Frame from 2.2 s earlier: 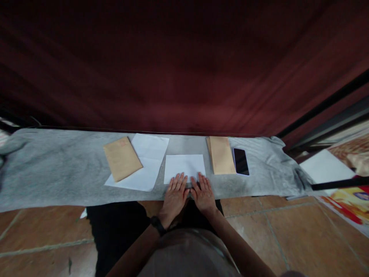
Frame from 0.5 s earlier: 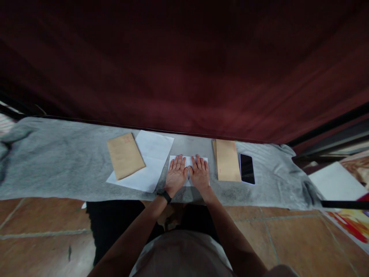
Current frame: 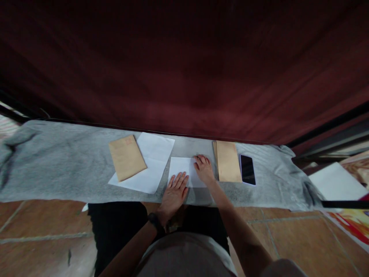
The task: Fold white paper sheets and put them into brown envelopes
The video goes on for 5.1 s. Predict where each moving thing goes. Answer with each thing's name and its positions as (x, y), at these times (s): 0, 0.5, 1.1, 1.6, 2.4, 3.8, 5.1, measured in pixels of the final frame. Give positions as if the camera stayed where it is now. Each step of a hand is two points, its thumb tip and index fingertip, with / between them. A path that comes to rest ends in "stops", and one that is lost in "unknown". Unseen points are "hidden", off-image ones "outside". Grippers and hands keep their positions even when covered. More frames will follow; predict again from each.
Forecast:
folded white paper sheet: (189, 172) (190, 172) (192, 172) (191, 172) (191, 173) (185, 160) (187, 175)
left hand: (187, 188)/(189, 178) (184, 190)/(187, 180) (175, 189)/(182, 177) (197, 178)/(198, 168) (194, 163)/(193, 154) (176, 174)/(177, 171) (194, 181)/(192, 169)
right hand: (195, 164)/(193, 158) (199, 163)/(196, 161) (204, 176)/(203, 177) (204, 180)/(203, 173) (204, 180)/(206, 172) (222, 178)/(220, 171) (190, 182)/(188, 169)

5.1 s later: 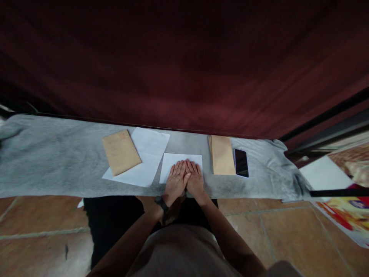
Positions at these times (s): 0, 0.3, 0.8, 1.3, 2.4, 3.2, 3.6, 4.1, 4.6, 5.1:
left hand: (189, 174)/(187, 163) (184, 169)/(183, 158) (180, 167)/(181, 157) (179, 167)/(174, 157) (174, 183)/(170, 170) (182, 192)/(182, 177) (180, 187)/(180, 173) (187, 163)/(186, 153) (187, 184)/(189, 173) (181, 185)/(180, 173)
right hand: (185, 175)/(183, 163) (186, 172)/(186, 161) (186, 167)/(187, 158) (189, 168)/(195, 157) (193, 173)/(199, 162) (188, 191)/(189, 178) (195, 193)/(198, 179) (195, 194)/(199, 180) (195, 193)/(195, 181) (183, 170)/(182, 161)

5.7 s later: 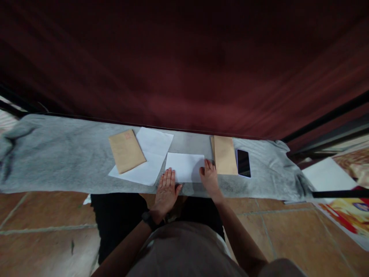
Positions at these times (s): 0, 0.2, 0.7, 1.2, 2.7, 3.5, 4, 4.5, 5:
left hand: (180, 185)/(175, 171) (180, 185)/(174, 172) (179, 185)/(174, 171) (166, 182)/(168, 170) (172, 187)/(181, 184) (176, 179)/(176, 180) (176, 171)/(175, 167) (176, 170)/(175, 163) (179, 170)/(181, 163)
right hand: (203, 168)/(204, 160) (204, 170)/(205, 163) (201, 161)/(201, 164) (193, 185)/(186, 182) (197, 194)/(190, 187) (202, 185)/(197, 181) (202, 173)/(201, 173) (201, 171)/(202, 166) (189, 177)/(191, 166)

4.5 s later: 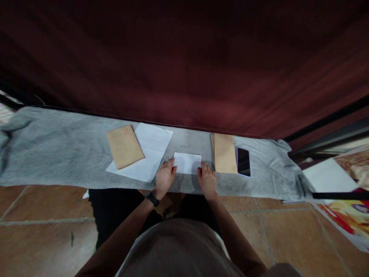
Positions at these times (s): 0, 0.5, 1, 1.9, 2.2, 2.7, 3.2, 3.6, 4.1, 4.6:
left hand: (175, 167)/(174, 160) (178, 168)/(180, 160) (189, 172)/(188, 160) (184, 171)/(184, 159) (191, 175)/(197, 166) (198, 167)/(203, 158) (194, 166)/(196, 156) (183, 167)/(183, 156) (178, 168)/(179, 157) (175, 169)/(175, 157)
right hand: (200, 169)/(201, 164) (188, 175)/(190, 163) (194, 174)/(195, 163) (192, 168)/(192, 158) (199, 167)/(197, 156) (202, 167)/(203, 155) (198, 167)/(197, 157) (198, 168)/(197, 158) (191, 171)/(191, 161) (190, 178)/(195, 166)

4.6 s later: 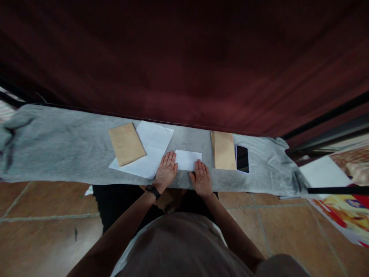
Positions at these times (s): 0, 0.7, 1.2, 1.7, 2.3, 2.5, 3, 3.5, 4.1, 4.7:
left hand: (176, 165)/(175, 155) (181, 162)/(181, 160) (184, 166)/(181, 162) (176, 166)/(173, 152) (182, 167)/(183, 157) (191, 178)/(189, 165) (183, 179)/(179, 165) (182, 173)/(180, 163) (186, 167)/(189, 156) (184, 166)/(181, 154)
right hand: (191, 174)/(195, 163) (191, 173)/(194, 162) (193, 161)/(188, 161) unknown

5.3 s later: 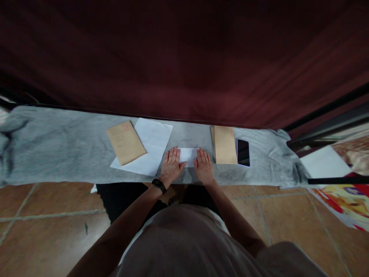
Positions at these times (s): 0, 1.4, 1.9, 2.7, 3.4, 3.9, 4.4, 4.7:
left hand: (185, 163)/(179, 150) (185, 170)/(181, 157) (190, 163)/(192, 153) (185, 166)/(185, 154) (184, 180)/(183, 165) (183, 181)/(182, 167) stops
right hand: (194, 161)/(196, 151) (194, 163)/(197, 152) (194, 162)/(197, 152) (192, 171)/(195, 159) (195, 172)/(198, 161) (178, 168)/(176, 160) (176, 161)/(174, 153) (183, 171)/(183, 160)

